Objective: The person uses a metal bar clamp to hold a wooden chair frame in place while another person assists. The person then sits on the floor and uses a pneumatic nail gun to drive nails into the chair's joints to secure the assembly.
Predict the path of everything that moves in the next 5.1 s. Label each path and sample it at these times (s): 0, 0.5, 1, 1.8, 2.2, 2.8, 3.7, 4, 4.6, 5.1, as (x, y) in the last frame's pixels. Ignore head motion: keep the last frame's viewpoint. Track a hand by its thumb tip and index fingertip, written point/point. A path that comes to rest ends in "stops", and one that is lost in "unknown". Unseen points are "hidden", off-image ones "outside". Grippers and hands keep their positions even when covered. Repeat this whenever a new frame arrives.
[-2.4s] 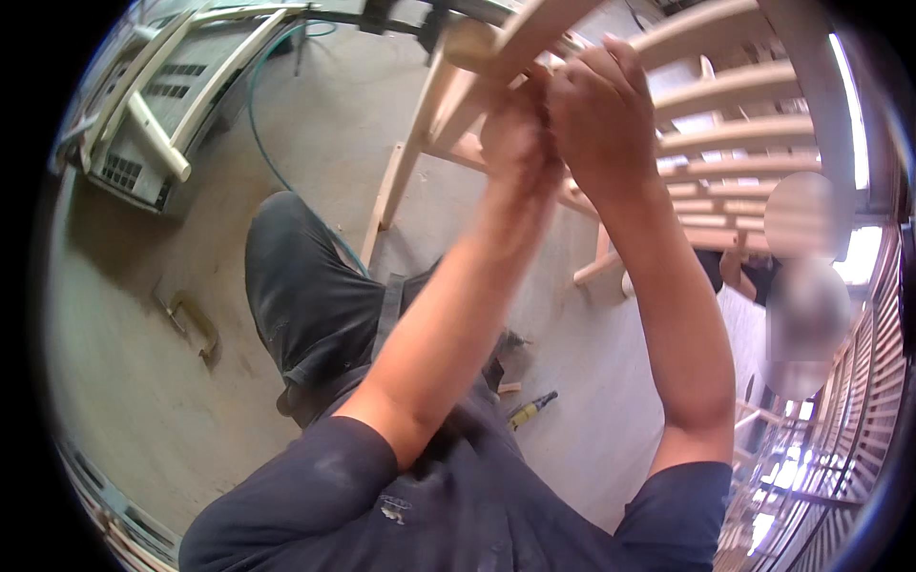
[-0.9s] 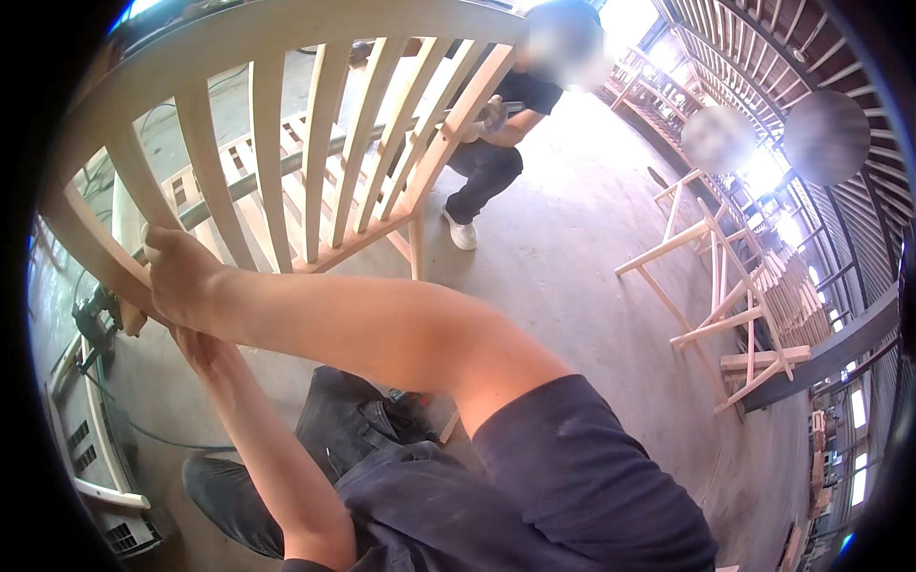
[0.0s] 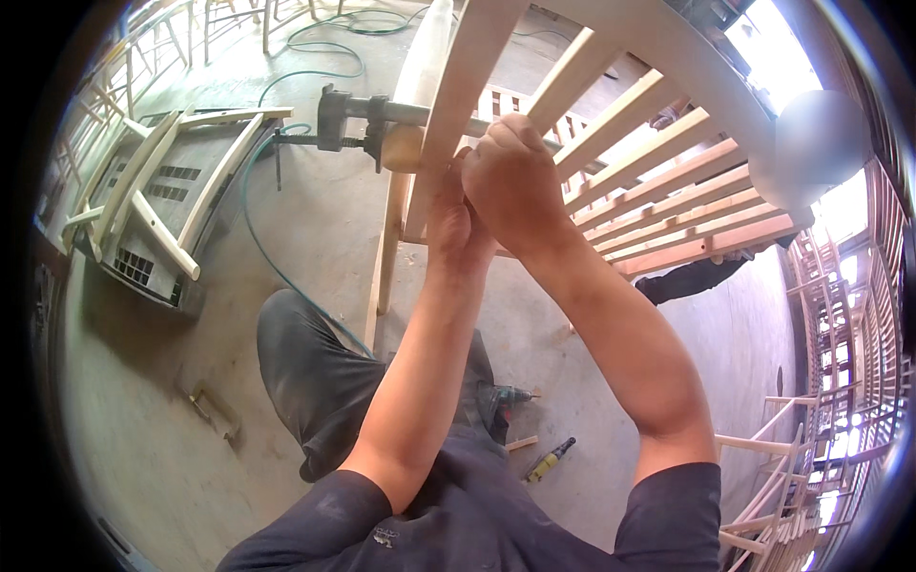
thin metal drill bit: hidden hidden hidden hidden (484, 169) (471, 170) (471, 180) stops
left hand: (463, 154)/(467, 143) (464, 159)/(469, 148) (455, 155)/(468, 147) (462, 155)/(473, 142) (457, 160)/(455, 149) (461, 173)/(470, 171) (446, 117)/(441, 125) (435, 119)/(425, 126) (441, 117)/(434, 125) (445, 116)/(434, 128)
right hand: (485, 173)/(486, 175) (491, 170)/(491, 175) (483, 175)/(483, 176) (486, 169)/(484, 172) (513, 186)/(517, 182) (498, 176)/(489, 189) (471, 170)/(464, 170) (463, 168)/(456, 166) (457, 164)/(449, 160) (462, 160)/(446, 162)

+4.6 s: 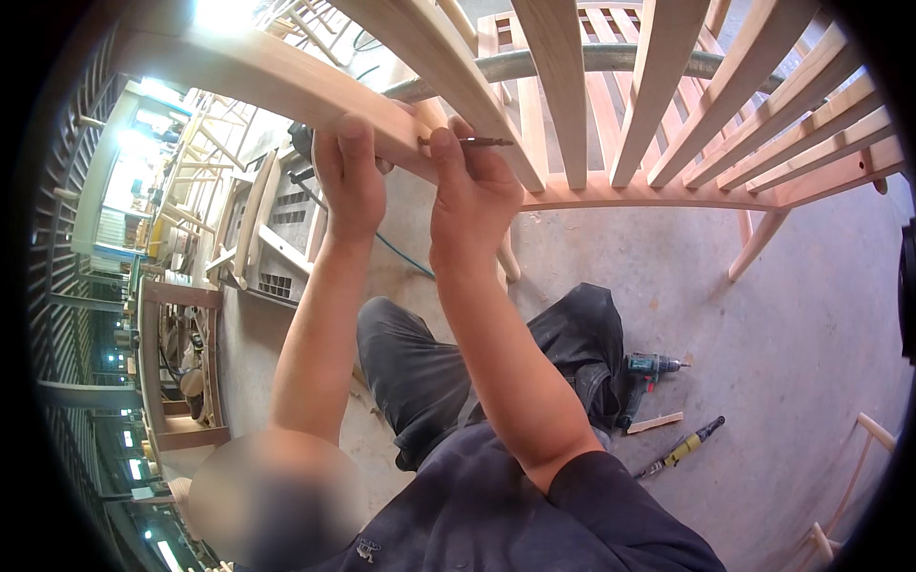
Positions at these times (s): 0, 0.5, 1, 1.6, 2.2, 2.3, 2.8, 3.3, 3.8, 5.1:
thin metal drill bit: (467, 142) (468, 144) (468, 140) (467, 131) (470, 145) (472, 143) (504, 156) (470, 185) (454, 165) hidden
left hand: (347, 118)/(393, 108) (344, 118)/(397, 110) (345, 119)/(396, 110) (351, 116)/(394, 110) (354, 113)/(393, 105) (354, 113)/(393, 104) (348, 122)/(388, 106) (340, 125)/(335, 118) (289, 142)/(298, 127) (426, 302)/(432, 313)
right hand: (443, 135)/(450, 128) (443, 130)/(442, 134) (446, 134)/(457, 135) (445, 130)/(441, 137) (445, 131)/(452, 135) (445, 132)/(453, 135) (504, 148)/(498, 142) (469, 185)/(474, 175) (450, 170)/(457, 158) (679, 437)/(690, 447)

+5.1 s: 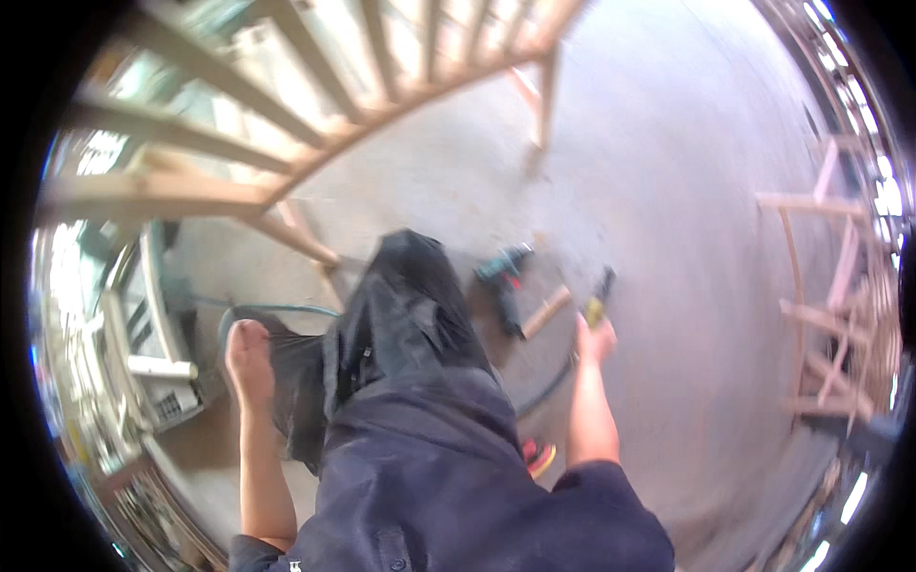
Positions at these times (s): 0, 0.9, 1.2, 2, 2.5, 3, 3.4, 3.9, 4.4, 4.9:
yellow and black pneumatic angle tool: (597, 307) (455, 230) (304, 205) (212, 225) (214, 213) (208, 209) (211, 207) (206, 209) (231, 211) (320, 221)
left hand: (258, 316)/(269, 324) (257, 267)/(279, 263) (235, 202)/(267, 175) (203, 192)/(233, 171) (202, 192)/(231, 168) (191, 194)/(223, 166) (191, 194)/(225, 167) (189, 194)/(220, 169) (189, 205)/(217, 172) (204, 210)/(236, 196)
right hand: (587, 316)/(606, 320) (462, 277)/(473, 264) (323, 255)/(338, 241) (244, 289)/(260, 239) (250, 280)/(258, 233) (249, 279)/(255, 235) (251, 279)/(257, 232) (237, 286)/(249, 228) (251, 276)/(261, 230) (332, 281)/(346, 241)

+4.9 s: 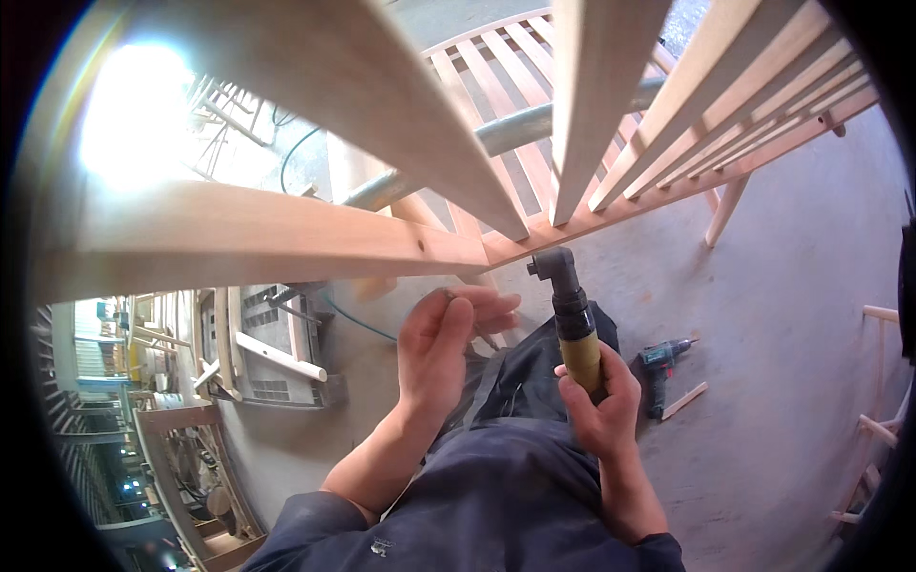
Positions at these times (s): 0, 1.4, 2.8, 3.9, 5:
thin metal drill bit: hidden (801, 128) (774, 108) (814, 221) (457, 344)
yellow and black pneumatic angle tool: (575, 332) (723, 440) (703, 424) (761, 395) (700, 439)
left hand: (460, 299)/(491, 288) (790, 130)/(785, 128) (789, 104)/(783, 105) (822, 227)/(823, 222) (479, 360)/(477, 353)
right hand: (566, 380)/(581, 344) (712, 451)/(708, 450) (697, 433)/(691, 434) (751, 418)/(744, 401) (690, 439)/(687, 444)

